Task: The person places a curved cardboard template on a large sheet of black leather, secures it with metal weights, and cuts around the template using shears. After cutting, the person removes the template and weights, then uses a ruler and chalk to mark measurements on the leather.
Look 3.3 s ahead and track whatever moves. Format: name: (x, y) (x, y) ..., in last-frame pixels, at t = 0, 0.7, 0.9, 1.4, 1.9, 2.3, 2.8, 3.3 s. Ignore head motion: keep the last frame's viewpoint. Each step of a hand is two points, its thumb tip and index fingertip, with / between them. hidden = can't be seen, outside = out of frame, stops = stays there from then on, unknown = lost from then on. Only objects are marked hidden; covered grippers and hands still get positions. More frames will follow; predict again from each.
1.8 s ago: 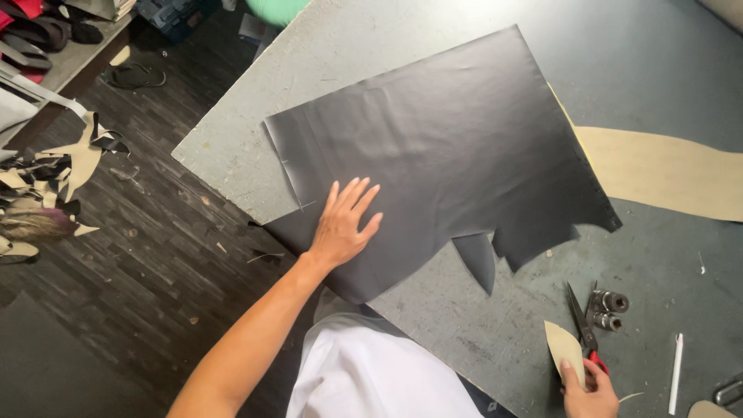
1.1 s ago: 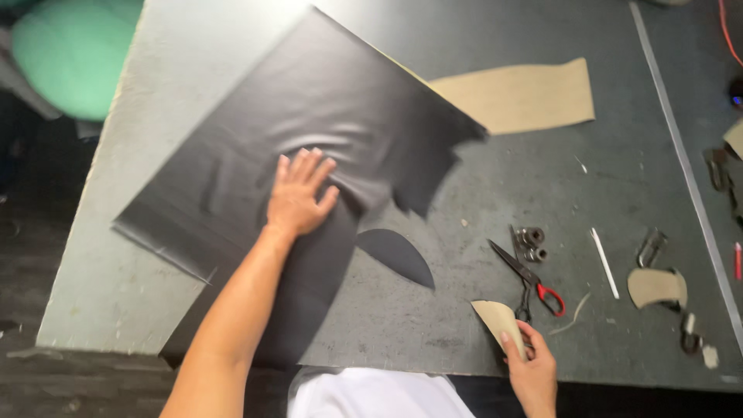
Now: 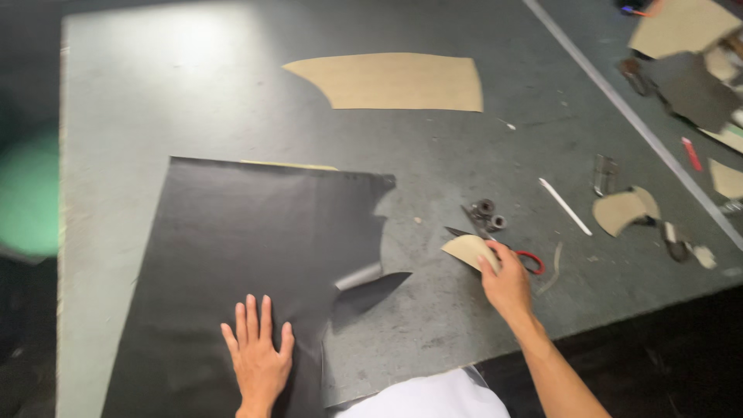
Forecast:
large black leather sheet: (250, 284) (248, 307) (239, 304) (187, 272) (256, 188) (251, 191) (271, 231) (269, 226)
beige leaf-shaped template: (470, 251) (478, 269) stops
leaf-shaped leather cutout, black with beige back: (371, 296) (371, 296) (371, 296) (371, 296) (371, 296) (371, 296) (353, 373) (353, 368)
left hand: (289, 324)/(266, 294) (133, 402)/(83, 416) (124, 413)/outside (12, 281)/outside (239, 55)/(220, 5) (249, 295)/(220, 270) (269, 367)/(247, 339) (327, 301)/(319, 277)
right hand: (480, 257)/(488, 241) (401, 235)/(404, 215) (362, 215)/(366, 194) (352, 221)/(361, 218) (277, 394)/(276, 386) (378, 287)/(375, 274) (359, 364)/(342, 332) (359, 388)/(350, 378)

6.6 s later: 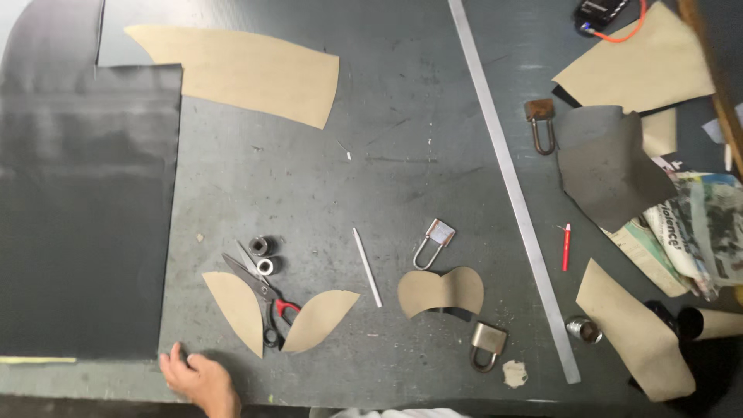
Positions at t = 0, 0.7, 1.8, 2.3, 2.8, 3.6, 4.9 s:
red and black handled shears: (268, 295) (268, 295) (268, 295) (273, 280) (360, 258) (200, 369) (193, 373)
wide ridged metal ruler: hidden (28, 373) (16, 330) (20, 329) (14, 337) stops
white marking pencil: (367, 267) (367, 267) (367, 267) (367, 267) (351, 258) (151, 369) (141, 388)
left hand: (185, 349)/(164, 338) (85, 320)/(115, 301) (26, 319)/(62, 312) (88, 323)/(113, 318) (140, 338)/(160, 331) (165, 354)/(192, 341) (150, 367)/(185, 358)
right hand: (721, 153)/(739, 141) (239, 405)/(244, 398) (310, 279)/(314, 274) (271, 284)/(286, 266) (340, 255)/(360, 263) (178, 358)/(191, 351) (187, 380)/(193, 380)

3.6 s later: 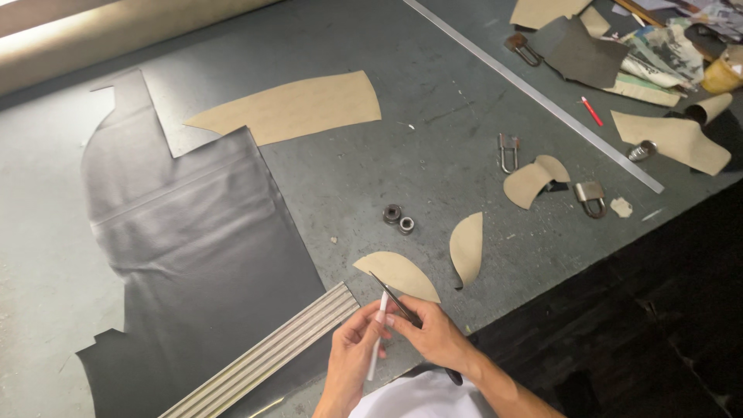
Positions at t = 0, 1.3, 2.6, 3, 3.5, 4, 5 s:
red and black handled shears: (412, 317) (413, 318) (474, 276) stops
wide ridged metal ruler: (265, 360) (265, 360) (265, 360) (241, 376) (204, 355) (154, 399) (209, 400)
white marking pencil: (377, 334) (383, 347) (380, 344) (399, 318) (411, 286) (352, 313) (367, 319)
left hand: (382, 315)/(391, 302) (382, 324)/(398, 311) (356, 332)/(360, 329) (298, 358)/(265, 330) (240, 352)/(206, 323) (88, 401)/(119, 402) (214, 417)/(193, 399)
right hand: (389, 319)/(389, 318) (412, 325)/(410, 332) (379, 369)/(357, 328) (389, 325)/(375, 315) (399, 289)/(387, 282) (340, 337)/(328, 311) (360, 332)/(346, 314)

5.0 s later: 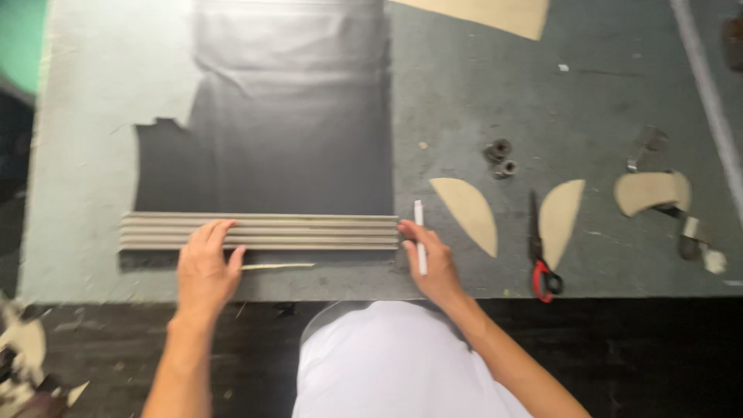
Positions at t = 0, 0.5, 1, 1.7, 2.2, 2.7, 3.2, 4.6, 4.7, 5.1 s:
wide ridged metal ruler: (260, 232) (262, 231) (263, 234) (259, 240) (264, 236) (276, 229) stops
white marking pencil: (420, 237) (414, 243) (419, 242) (422, 241) (421, 241) (418, 243) (419, 243) (323, 268) (320, 268) (184, 265)
left hand: (243, 250)/(230, 224) (242, 250)/(243, 211) (240, 255)/(242, 218) (120, 246)/(122, 203) (228, 259)/(225, 219) (226, 257)/(225, 218) (223, 258)/(227, 219) (195, 241)/(162, 220) (197, 242)/(167, 219) (201, 243)/(176, 221)
right hand: (406, 244)/(401, 222) (405, 252)/(398, 229) (409, 248)/(401, 226) (411, 250)/(402, 228) (411, 249)/(402, 231) (409, 253)/(401, 245) (409, 255)/(399, 243) (329, 279)/(313, 265) (326, 278)/(308, 262) (211, 287)/(183, 267)

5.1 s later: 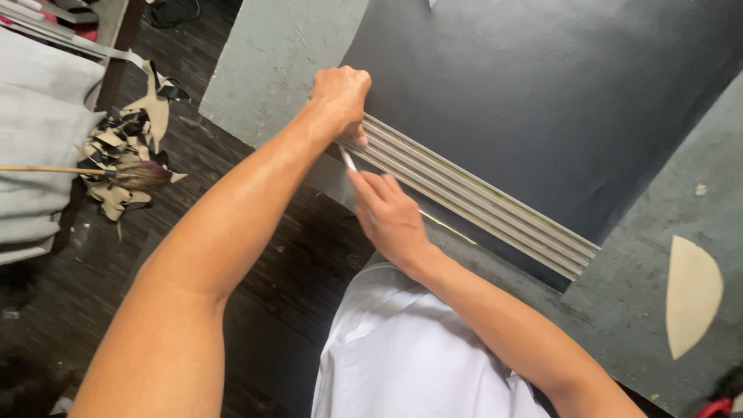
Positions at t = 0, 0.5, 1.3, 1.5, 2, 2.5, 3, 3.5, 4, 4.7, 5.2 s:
wide ridged metal ruler: (459, 192) (453, 188) (442, 188) (432, 182) (417, 179) (417, 177) (419, 182) (682, 102) outside outside outside
white marking pencil: (352, 168) (402, 208) (539, 305) (476, 268) (467, 264) (627, 374) outside outside outside outside outside
left hand: (362, 145)/(351, 107) (362, 146)/(352, 112) (356, 148)/(346, 116) (425, 166)/(428, 151) (497, 211)/(502, 204) (491, 219)/(502, 189) (424, 194)/(436, 166) outside/(742, 47) outside outside outside
right hand: (362, 204)/(353, 172) (404, 226)/(393, 192) (535, 310)/(535, 282) (473, 282)/(474, 255) (468, 274)/(467, 261) (625, 380)/(630, 354) outside outside outside outside outside

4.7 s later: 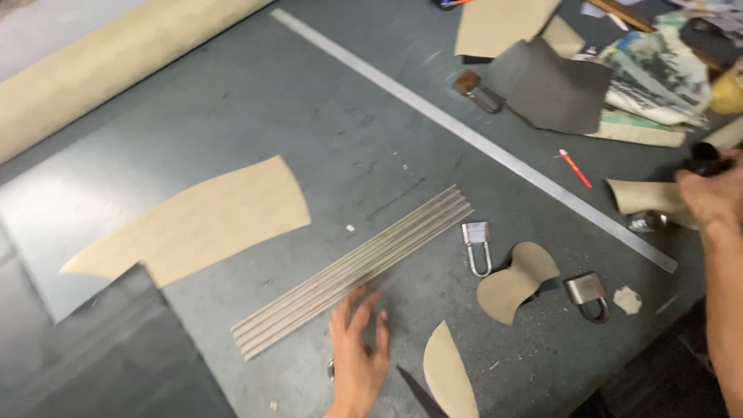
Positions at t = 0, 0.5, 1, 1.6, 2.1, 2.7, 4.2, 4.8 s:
white marking pencil: (542, 241) (439, 317) outside outside outside outside outside outside
black tape measure: (704, 160) (420, 359) outside outside outside outside outside outside
left hand: (381, 319)/(377, 297) outside/(394, 405) outside outside outside outside outside outside
right hand: (667, 161)/(718, 138) (430, 379)/(416, 338) outside outside outside outside outside outside

